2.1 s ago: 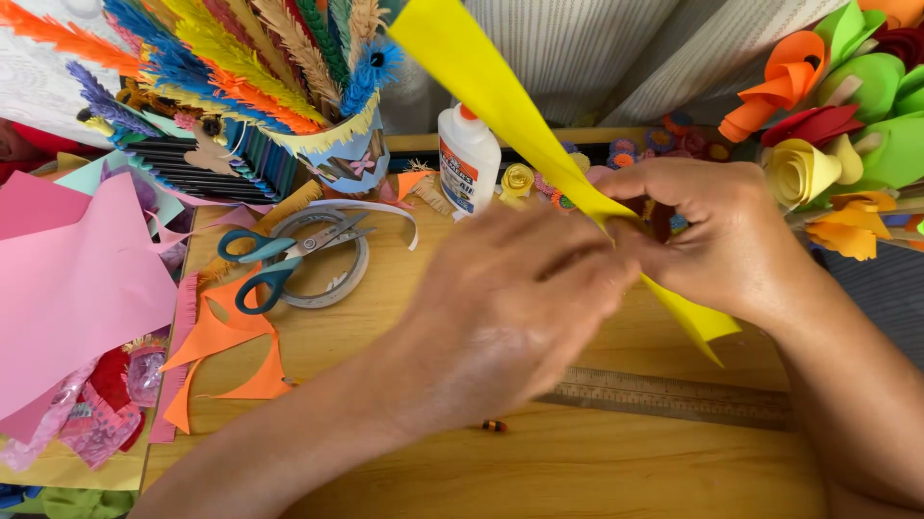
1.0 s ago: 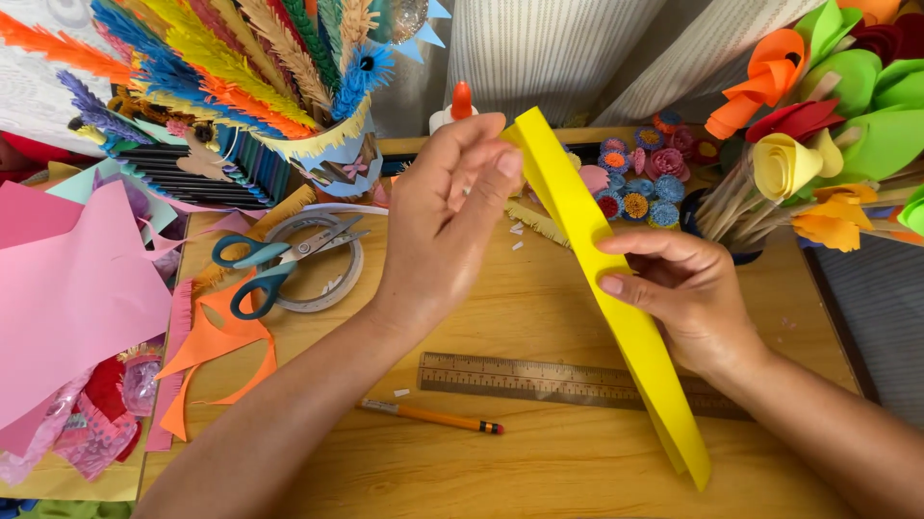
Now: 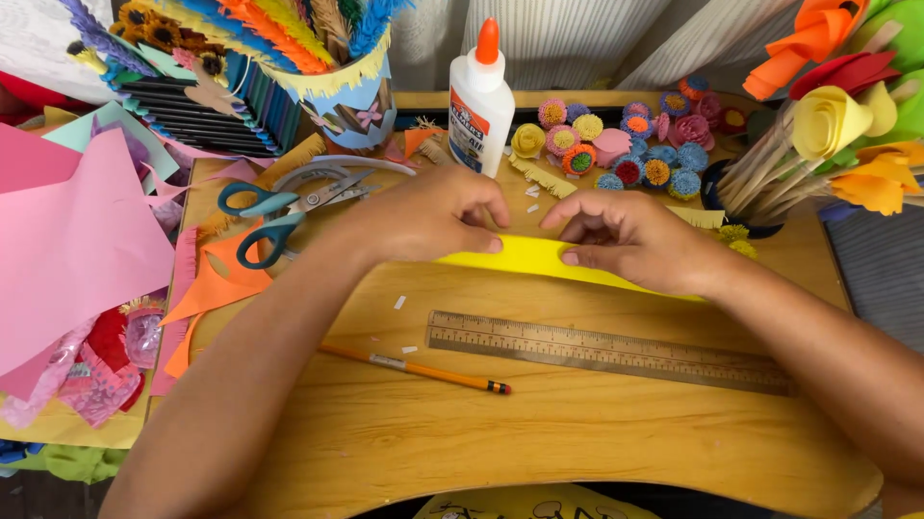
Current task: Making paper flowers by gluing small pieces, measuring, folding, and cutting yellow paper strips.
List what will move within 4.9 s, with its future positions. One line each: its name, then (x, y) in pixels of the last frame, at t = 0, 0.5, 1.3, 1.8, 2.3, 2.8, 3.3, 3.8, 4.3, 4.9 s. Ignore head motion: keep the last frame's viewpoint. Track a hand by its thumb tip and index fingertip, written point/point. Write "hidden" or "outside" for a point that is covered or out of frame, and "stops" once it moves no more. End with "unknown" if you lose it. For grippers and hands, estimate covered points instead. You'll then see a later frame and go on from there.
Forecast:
yellow paper strip: (541, 258) (579, 267) (617, 254) (575, 266) (574, 261) (613, 244) (612, 229) (609, 225) (599, 221) (578, 210)
clear ruler: (606, 353) (585, 412) (550, 230) stops
left hand: (496, 243)/(508, 229) (518, 151)/(503, 129) (542, 202)/(543, 219) (578, 135)/(572, 157) (571, 134)/(543, 173) (662, 39)/(611, 77) (641, 28)/(615, 57) (627, 7)/(613, 42) outside/(572, 10) outside/(566, 15)
right hand: (567, 258)/(546, 230) (566, 265)/(562, 242) (602, 229)/(600, 200) (623, 124)/(594, 119) (597, 88)/(593, 86) (660, 61)/(648, 58) (662, 54)/(648, 44) (657, 49)/(643, 44) (604, 99)/(618, 28) (606, 95)/(636, 71)

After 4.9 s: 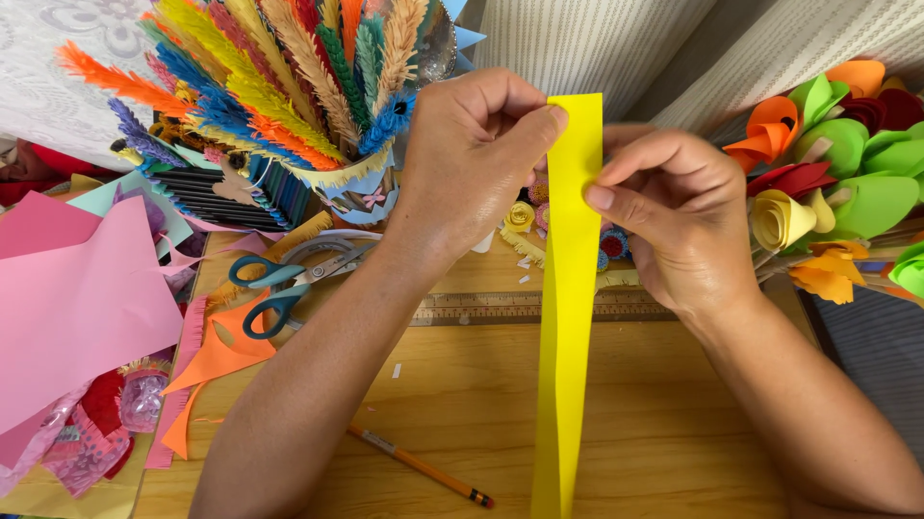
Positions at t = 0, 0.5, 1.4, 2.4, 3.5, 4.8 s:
yellow paper strip: (567, 296) (577, 293) (599, 271) (610, 287) (572, 275) (560, 283)
left hand: (559, 110)/(551, 135) (551, 100)/(547, 127) (544, 95)/(539, 129) (556, 68)/(591, 115) (566, 99)/(560, 120) (565, 91)/(557, 99)
right hand: (588, 198)/(612, 181) (580, 208)/(599, 167) (597, 179)/(610, 123) (600, 213)/(632, 195) (564, 238)/(634, 117) (560, 279)/(567, 182)

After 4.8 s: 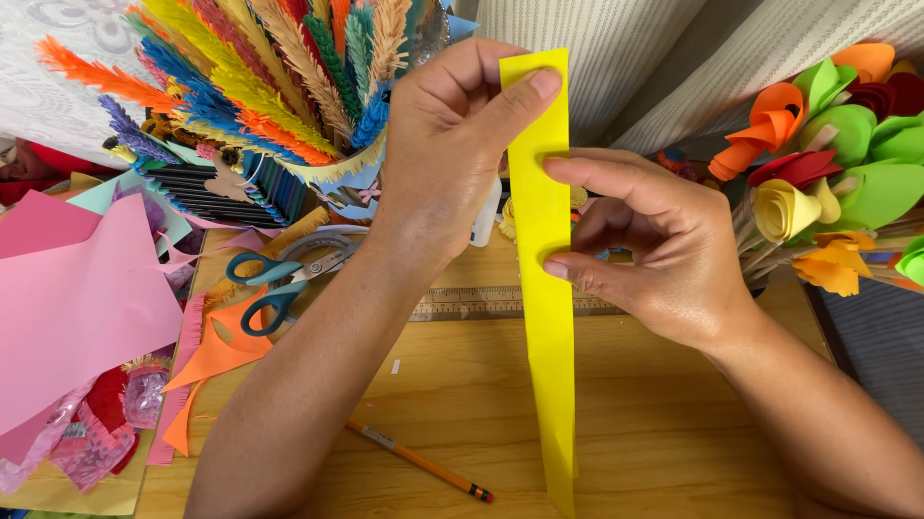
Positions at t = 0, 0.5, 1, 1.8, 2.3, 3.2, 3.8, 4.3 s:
yellow paper strip: (547, 274) (546, 271) (546, 267) (540, 268) (542, 265) (586, 210) (556, 235) (539, 236)
left hand: (548, 77)/(540, 86) (551, 73)/(545, 83) (551, 68)/(542, 81) (551, 69)/(541, 86) (555, 71)/(549, 78) (581, 173)/(567, 185) (546, 212)/(534, 221) (531, 198)/(515, 212)
right hand: (549, 270)/(554, 172) (545, 271)/(558, 169) (545, 268)/(580, 133) (544, 277)/(592, 140) (548, 277)/(549, 184) (599, 164)/(629, 74) (569, 199)/(593, 110) (553, 240)/(559, 155)

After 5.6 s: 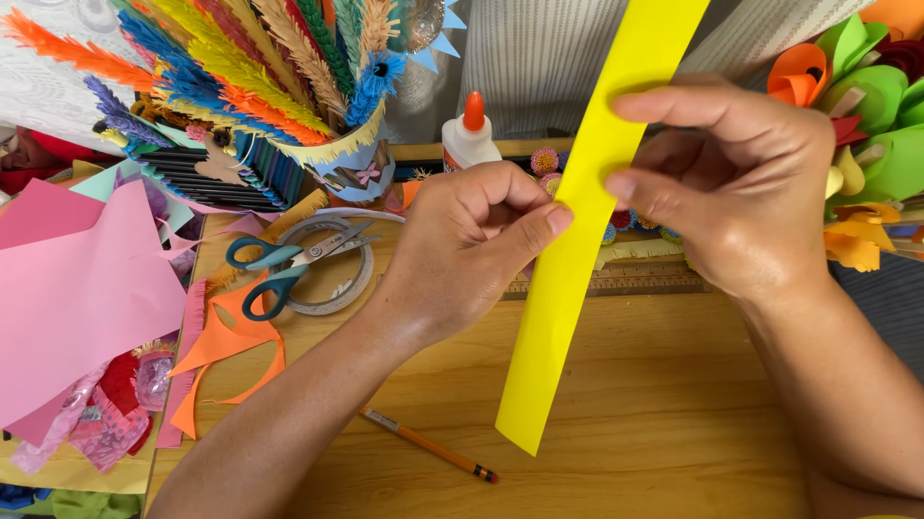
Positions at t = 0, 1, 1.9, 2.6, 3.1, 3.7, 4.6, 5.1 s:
yellow paper strip: (589, 187) (590, 173) (612, 144) (608, 147) (606, 142) (604, 146) (534, 169) (521, 190)
left hand: (563, 214)/(553, 230) (562, 207)/(550, 227) (566, 220)/(559, 238) (564, 220)/(554, 241) (565, 224)/(562, 247) (570, 232)/(557, 256) (552, 206)/(554, 193) (536, 178)/(541, 165)
right hand: (601, 180)/(624, 108) (587, 199)/(599, 121) (593, 187)/(606, 109) (582, 200)/(590, 153) (581, 210)/(582, 140) (598, 183)/(598, 124) (559, 210)/(561, 201) (547, 232)/(543, 213)

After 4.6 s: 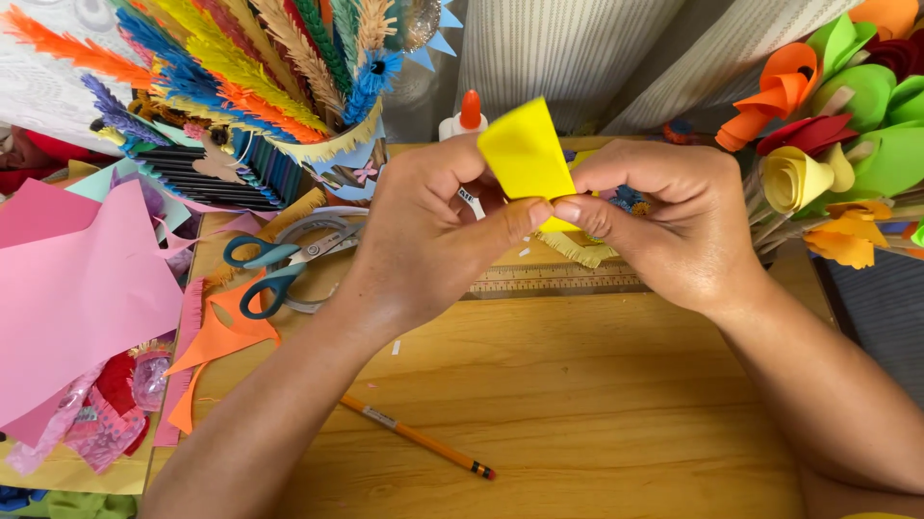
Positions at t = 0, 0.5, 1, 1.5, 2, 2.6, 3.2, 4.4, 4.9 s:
yellow paper strip: (531, 166) (518, 187) (512, 195) (537, 164) (529, 186) (526, 185) (517, 206) (521, 205) (552, 167)
left hand: (549, 202)/(550, 189) (533, 174)/(538, 162) (524, 171)/(528, 162) (547, 201)/(529, 173) (507, 154)/(485, 172) (480, 131)/(485, 133) (489, 195)/(481, 211) (467, 210)/(491, 231) (509, 233)/(517, 264)
right hand: (556, 207)/(558, 198) (544, 229)/(540, 210) (541, 245)/(535, 214) (562, 230)/(557, 164) (553, 245)/(542, 179) (557, 230)/(560, 176) (558, 204)/(548, 206) (548, 202)/(552, 199) (555, 211)/(565, 223)

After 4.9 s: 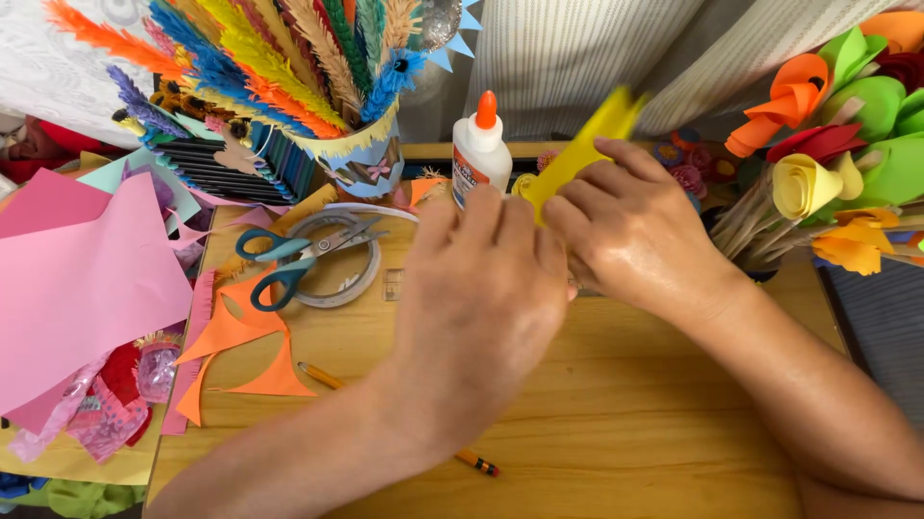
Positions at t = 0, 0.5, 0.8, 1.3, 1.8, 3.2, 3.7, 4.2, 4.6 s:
yellow paper strip: (566, 166) (442, 228) (475, 222) (537, 143) (611, 157) (635, 239) (644, 217) (657, 210) (635, 211)
teal-handled scissors: (306, 255) (306, 255) (306, 255) (306, 255) (306, 255) (292, 267) (532, 316) (558, 338) (535, 330)
left hand: (524, 227)/(530, 259) (481, 225)/(489, 244) (452, 251)/(433, 228) (515, 154)/(515, 158) (575, 238)/(567, 224) (244, 285)/(288, 238) (535, 367)/(505, 335) (520, 401)/(535, 336) (519, 397)/(530, 323)
right hand: (566, 210)/(575, 222) (558, 241)/(552, 241) (607, 169)/(603, 125) (579, 189)/(612, 75) (581, 225)/(596, 141) (644, 241)/(655, 206) (644, 251)/(666, 158) (659, 253)/(702, 143) (628, 269)/(671, 157)

